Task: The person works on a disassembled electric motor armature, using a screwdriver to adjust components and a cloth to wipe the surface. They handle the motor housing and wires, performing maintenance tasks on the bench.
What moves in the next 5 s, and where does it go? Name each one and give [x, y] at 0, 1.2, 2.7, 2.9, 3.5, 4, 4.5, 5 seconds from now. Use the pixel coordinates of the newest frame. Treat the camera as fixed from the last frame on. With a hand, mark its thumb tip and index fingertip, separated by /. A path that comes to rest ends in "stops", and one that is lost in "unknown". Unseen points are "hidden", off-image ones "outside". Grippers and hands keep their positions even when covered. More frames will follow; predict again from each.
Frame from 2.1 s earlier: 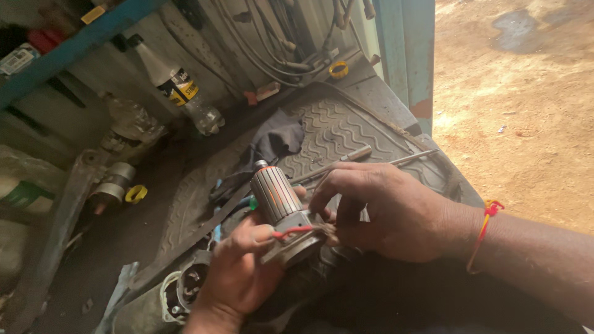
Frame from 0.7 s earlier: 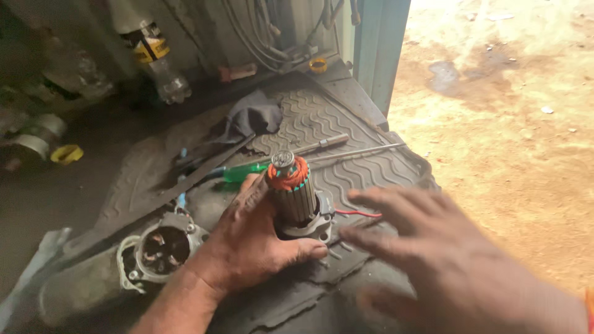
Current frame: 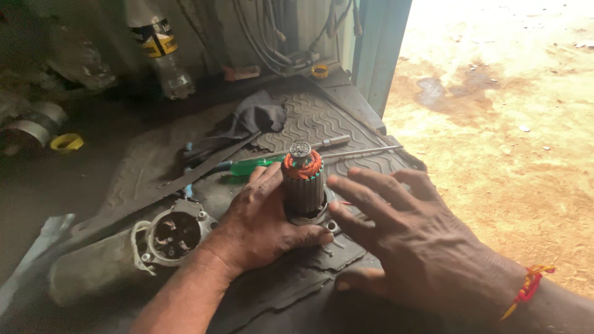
left hand: [330, 242]/[315, 179] [321, 241]/[315, 177] [323, 226]/[313, 162] [311, 213]/[313, 160] [323, 201]/[319, 164] [325, 198]/[309, 153] [324, 198]/[314, 164] [328, 202]/[308, 163]
right hand: [343, 286]/[330, 212] [341, 267]/[328, 190] [351, 243]/[345, 171] [349, 237]/[347, 166] [344, 251]/[335, 173] [340, 243]/[336, 164] [378, 180]/[386, 134] [373, 185]/[384, 138]

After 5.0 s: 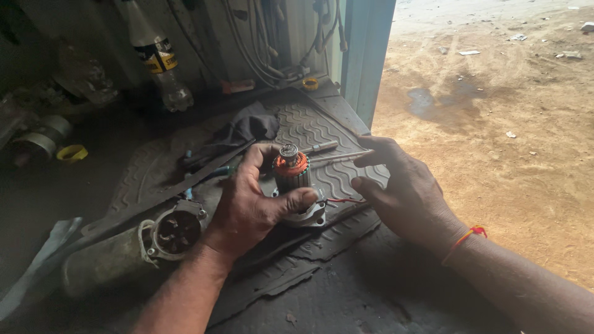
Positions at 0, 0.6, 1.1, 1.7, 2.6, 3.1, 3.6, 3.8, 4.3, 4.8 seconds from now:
round metal motor end cap: [177, 231] [177, 231] [177, 231] [177, 231] [177, 231] [177, 231] [177, 231] [177, 231] [177, 231] [185, 209]
left hand: [313, 194]/[295, 161] [310, 190]/[299, 162] [302, 193]/[292, 163] [297, 184]/[275, 134] [202, 88]/[225, 85] [206, 100]/[222, 82] [108, 74]/[160, 59] [37, 58]/[115, 37] [215, 217]/[174, 161] [197, 196]/[188, 197]
right hand: [355, 181]/[363, 139] [356, 180]/[364, 142] [354, 183]/[359, 142] [348, 185]/[346, 154] [354, 121]/[301, 112] [318, 136]/[288, 110] [331, 134]/[326, 104] [327, 138]/[321, 113] [313, 142]/[309, 120] [314, 140]/[311, 121]

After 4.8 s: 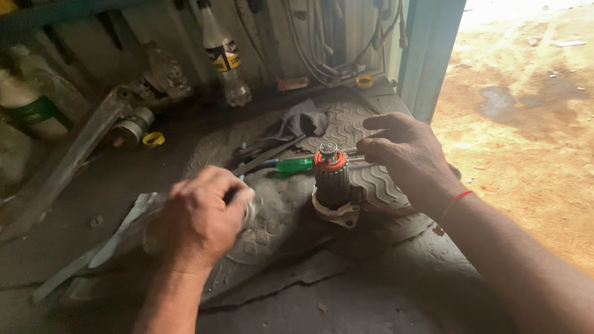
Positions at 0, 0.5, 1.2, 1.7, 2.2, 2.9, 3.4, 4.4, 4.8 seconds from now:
round metal motor end cap: [239, 204] [267, 167] [308, 120] [332, 114] [354, 125] [366, 138] [367, 135] [396, 115] [381, 121]
left hand: [249, 190]/[241, 189] [267, 147]/[258, 147] [282, 112]/[284, 113] [317, 105]/[317, 111] [341, 126]/[344, 118] [346, 130]/[346, 130] [344, 129]/[343, 130] [345, 142]/[348, 130] [349, 151]/[352, 139]
right hand: [367, 144]/[365, 124] [369, 140]/[363, 125] [372, 136]/[361, 131] [368, 124]/[356, 130] [371, 124]/[348, 133] [370, 126]/[343, 135] [371, 125]/[348, 138] [423, 104]/[377, 119] [401, 113]/[375, 120]

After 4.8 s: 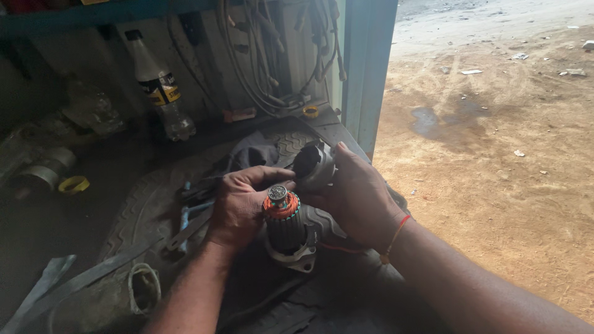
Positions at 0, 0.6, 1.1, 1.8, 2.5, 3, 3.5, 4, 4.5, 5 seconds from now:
round metal motor end cap: [315, 165] [311, 169] [312, 170] [307, 174] [308, 179] [302, 172] [305, 181] [300, 177] [324, 163] [303, 175]
left hand: [292, 188]/[294, 175] [297, 202]/[289, 184] [292, 202]/[286, 189] [290, 205]/[288, 196] [292, 207]/[292, 194] [283, 204]/[291, 197] [266, 202]/[277, 198] [324, 200]/[338, 188] [303, 201]/[316, 190] [278, 199]/[275, 194]
right hand: [338, 147]/[315, 154] [333, 149]/[311, 160] [330, 150]/[307, 161] [326, 156]/[311, 168] [309, 177]/[315, 173] [318, 149]/[303, 163] [320, 151]/[301, 164] [322, 153]/[305, 147] [339, 152]/[332, 173] [302, 183]/[307, 155]

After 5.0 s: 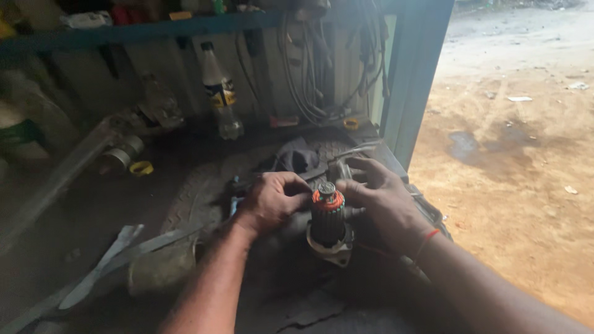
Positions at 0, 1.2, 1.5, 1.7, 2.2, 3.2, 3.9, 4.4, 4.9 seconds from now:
round metal motor end cap: [341, 176] [376, 163] [377, 166] [383, 167] [377, 176] [368, 178] [369, 179] [367, 169] [350, 170]
left hand: [315, 196]/[312, 192] [298, 197]/[293, 194] [292, 202]/[294, 194] [298, 211]/[291, 208] [298, 177]/[313, 162] [322, 192]/[327, 178] [305, 158]/[307, 160] [298, 166]/[297, 135] [329, 190]/[308, 138]
right hand: [339, 183]/[346, 159] [381, 171]/[377, 160] [401, 150]/[365, 155] [390, 157]/[362, 159] [397, 151]/[360, 161] [386, 154]/[357, 164] [386, 157]/[357, 166] [391, 154]/[359, 158] [366, 203]/[365, 188]

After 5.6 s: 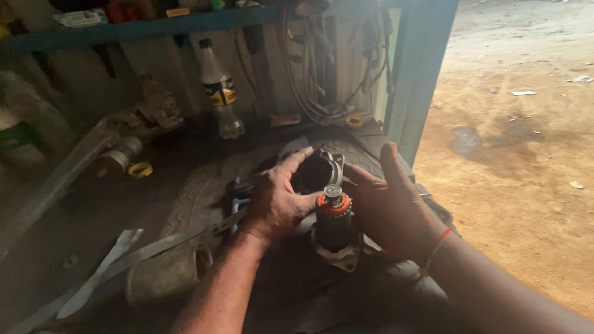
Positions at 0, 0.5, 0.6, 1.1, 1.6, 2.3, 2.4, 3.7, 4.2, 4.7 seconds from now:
round metal motor end cap: [318, 173] [206, 178] [205, 190] hidden hidden [206, 204] stops
dark grey cloth: [291, 150] [291, 150] [291, 150] [291, 150] [288, 167] [143, 171] [149, 169] [466, 323] [365, 243] [367, 230]
left hand: [334, 196]/[309, 148] [221, 192]/[175, 138] [217, 204]/[179, 156] [237, 202]/[239, 180] [236, 206]/[240, 195] [71, 116]/[99, 116] [66, 109]/[93, 109] [308, 291]/[304, 250] [324, 246]/[298, 177] [338, 241]/[291, 181]
right hand: [390, 145]/[324, 165] [390, 149]/[357, 151] [384, 152]/[357, 152] [374, 160]/[358, 157] [368, 167]/[358, 161] [374, 162]/[361, 158] [374, 162]/[362, 157] [481, 269]/[453, 261] [375, 176]/[334, 190] [397, 194]/[344, 187]

